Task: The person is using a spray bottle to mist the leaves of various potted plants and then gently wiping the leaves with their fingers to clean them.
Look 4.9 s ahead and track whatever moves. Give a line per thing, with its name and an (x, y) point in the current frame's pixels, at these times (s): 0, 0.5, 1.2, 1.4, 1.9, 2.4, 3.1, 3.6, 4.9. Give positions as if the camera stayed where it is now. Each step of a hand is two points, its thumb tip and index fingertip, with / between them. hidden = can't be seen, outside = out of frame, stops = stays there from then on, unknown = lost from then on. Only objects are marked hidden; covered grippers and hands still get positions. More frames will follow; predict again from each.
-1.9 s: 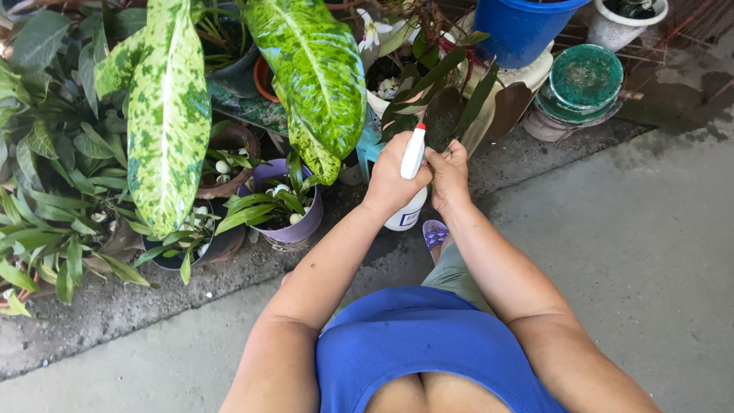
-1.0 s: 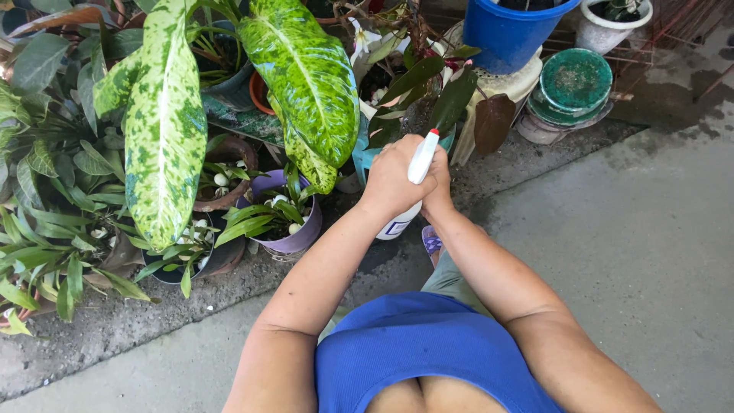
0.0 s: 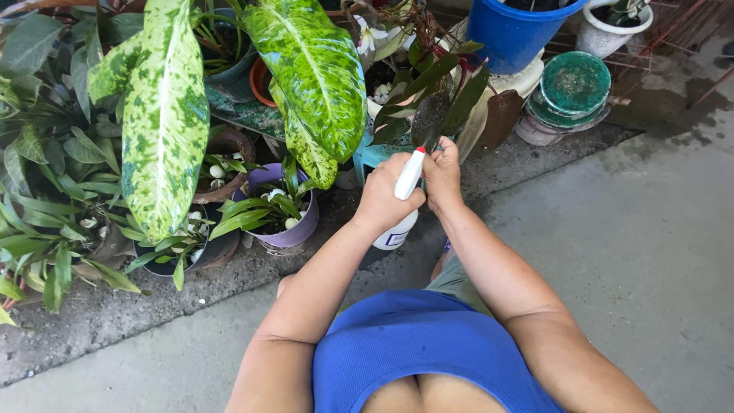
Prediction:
white spray bottle with red nozzle: (401, 200) (390, 203) (400, 208) (402, 210) (405, 213) (404, 214) (403, 218) (419, 204) (394, 215)
left hand: (424, 189)/(419, 158) (408, 195)/(400, 162) (418, 203)/(415, 168) (420, 208)/(417, 171) (422, 209)/(419, 173) (419, 214)/(420, 177) (421, 217)/(421, 178) (435, 198)/(433, 162) (409, 212)/(407, 174)
right hand: (418, 149)/(435, 138) (452, 143)/(481, 139) (452, 133)/(461, 116) (455, 128)/(462, 113) (470, 122)/(472, 117) (476, 125)/(478, 119) (480, 120)/(496, 109) (479, 128)/(487, 121) (439, 128)/(454, 106)

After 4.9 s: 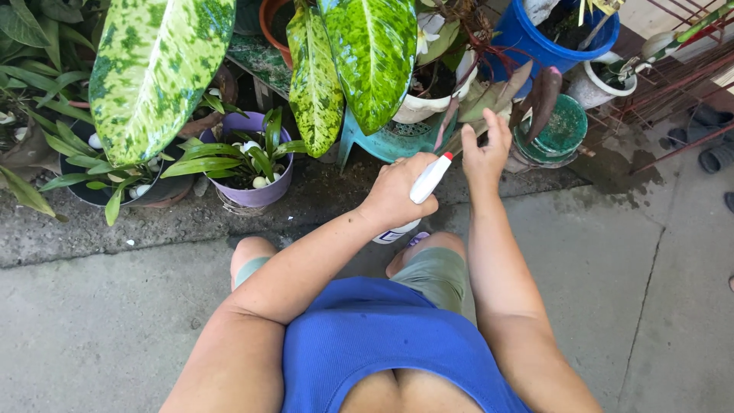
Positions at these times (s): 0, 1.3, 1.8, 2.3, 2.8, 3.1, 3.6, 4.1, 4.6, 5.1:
white spray bottle with red nozzle: (415, 200) (411, 204) (394, 205) (392, 196) (391, 186) (403, 182) (426, 174) (433, 168) (424, 182) (415, 191)
left hand: (432, 200)/(438, 163) (428, 202)/(428, 173) (409, 197)/(407, 173) (409, 190)/(403, 162) (422, 187)/(396, 147) (428, 202)/(404, 145) (395, 207)/(386, 185) (389, 201)/(386, 186) (389, 185)/(349, 124) (391, 180)/(368, 122)
right hand: (467, 126)/(488, 109) (479, 131)/(497, 118) (468, 132)/(487, 117) (443, 143)/(457, 121) (369, 209)/(386, 149) (386, 196)/(403, 147) (422, 153)/(436, 132) (432, 140)/(450, 124) (416, 156)/(428, 133) (404, 173)/(417, 142)

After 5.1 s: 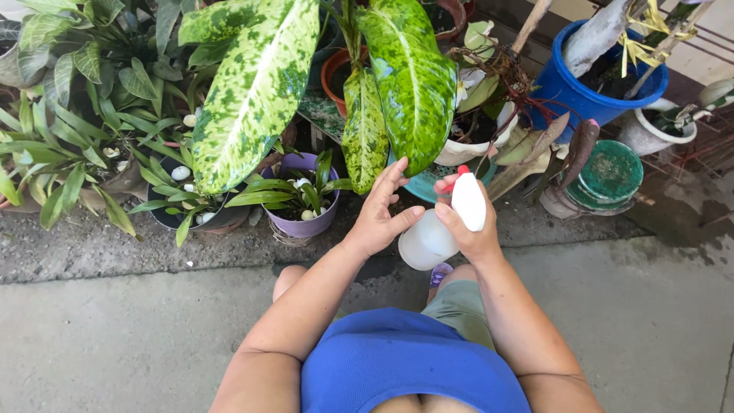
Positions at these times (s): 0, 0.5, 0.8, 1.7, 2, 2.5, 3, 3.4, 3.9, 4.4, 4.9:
white spray bottle with red nozzle: (445, 224) (441, 220) (434, 212) (405, 208) (398, 210) (390, 215) (383, 200) (350, 195) (324, 183) (311, 186) (318, 191)
left hand: (422, 212)/(404, 160) (407, 211)/(391, 170) (403, 205)/(390, 170) (382, 188)/(392, 167) (379, 188)/(392, 164) (367, 181)/(372, 159) (387, 217)/(367, 155) (380, 199)/(352, 144) (340, 156)/(315, 126) (322, 151)/(304, 133) (326, 164)/(312, 142)
right hand: (434, 206)/(448, 179) (431, 193)/(440, 176) (422, 183)/(433, 162) (390, 179)/(400, 166) (378, 187)/(393, 164) (369, 196)/(382, 172) (358, 185)/(381, 154) (322, 211)/(349, 136) (334, 220)/(347, 165) (356, 244)/(359, 211) (356, 255)/(356, 232)

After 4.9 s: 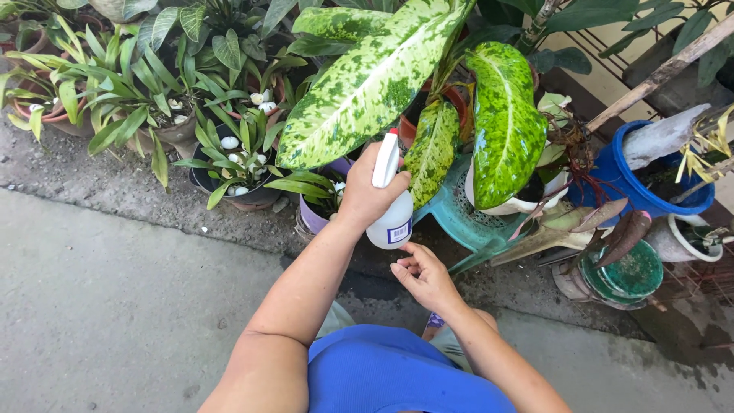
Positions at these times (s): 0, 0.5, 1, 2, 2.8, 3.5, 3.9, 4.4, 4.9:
white spray bottle with red nozzle: (389, 196) (388, 219) (392, 252) (357, 247) (314, 239) (294, 242) (309, 241) (316, 196) (337, 182)
left hand: (407, 174)/(398, 151) (405, 208)/(397, 182) (410, 242)/(403, 215) (371, 236)/(359, 211) (329, 229)/(314, 202) (308, 234)/(295, 212) (326, 230)/(315, 204) (331, 180)/(321, 152) (350, 161)/(343, 139)
right hand: (393, 267)/(398, 246) (392, 277)/(395, 265) (409, 268)/(413, 253) (380, 271)/(379, 248) (355, 211)/(358, 174) (343, 189)/(350, 143) (342, 195)/(350, 154) (379, 206)/(386, 176) (393, 208)/(402, 182)

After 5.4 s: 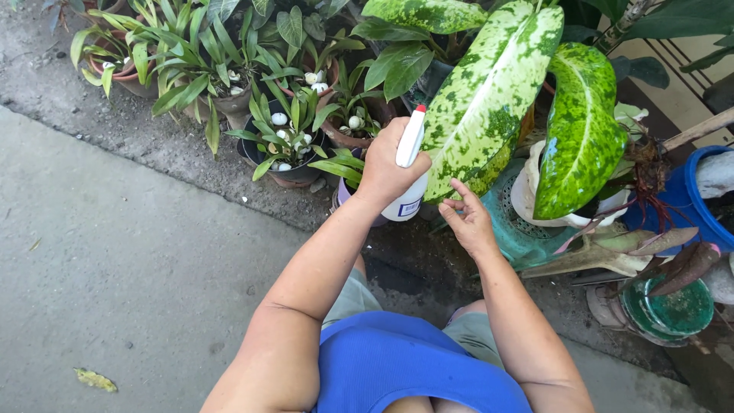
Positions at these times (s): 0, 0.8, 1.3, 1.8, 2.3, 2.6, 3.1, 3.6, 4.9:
white spray bottle with red nozzle: (405, 170) (382, 175) (385, 182) (388, 195) (385, 195) (382, 197) (393, 204) (410, 211) (457, 198)
left hand: (423, 153)/(417, 128) (396, 157)/(381, 128) (397, 167)/(387, 140) (402, 181)/(392, 157) (396, 180)/(388, 161) (393, 180)/(384, 163) (407, 190)/(399, 165) (432, 202)/(425, 170) (481, 191)/(484, 156)
right hand: (442, 205)/(455, 178) (435, 204)/(447, 177) (440, 205)/(451, 179) (449, 205)/(460, 180) (452, 204)/(465, 179) (451, 206)/(463, 180) (443, 207)/(455, 179) (439, 206)/(451, 180) (483, 196)/(489, 166)

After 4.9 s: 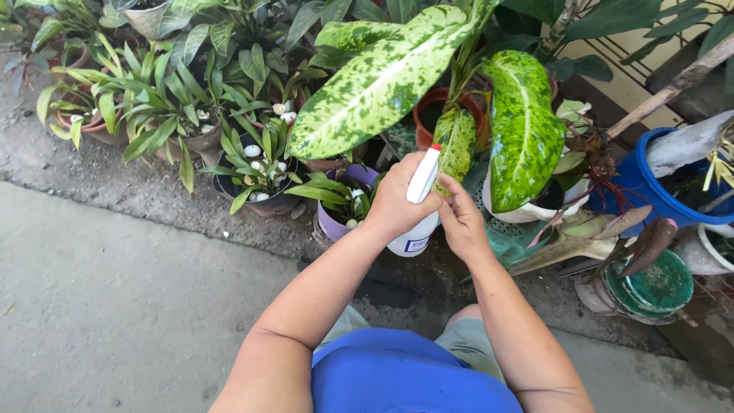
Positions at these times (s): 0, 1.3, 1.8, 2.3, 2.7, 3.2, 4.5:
white spray bottle with red nozzle: (415, 204) (445, 159) (445, 164) (442, 174) (436, 182) (432, 198) (442, 237)
left hand: (436, 195)/(434, 163) (469, 139)/(462, 106) (468, 146)/(459, 116) (464, 160)/(453, 131) (457, 169)/(446, 139) (453, 189)/(443, 157) (474, 247)/(454, 194)
right hand: (443, 199)/(445, 171) (452, 220)/(460, 193) (448, 228)/(455, 202) (448, 230)/(455, 206) (444, 232)/(452, 208) (439, 239)/(447, 216) (432, 246)/(452, 194)

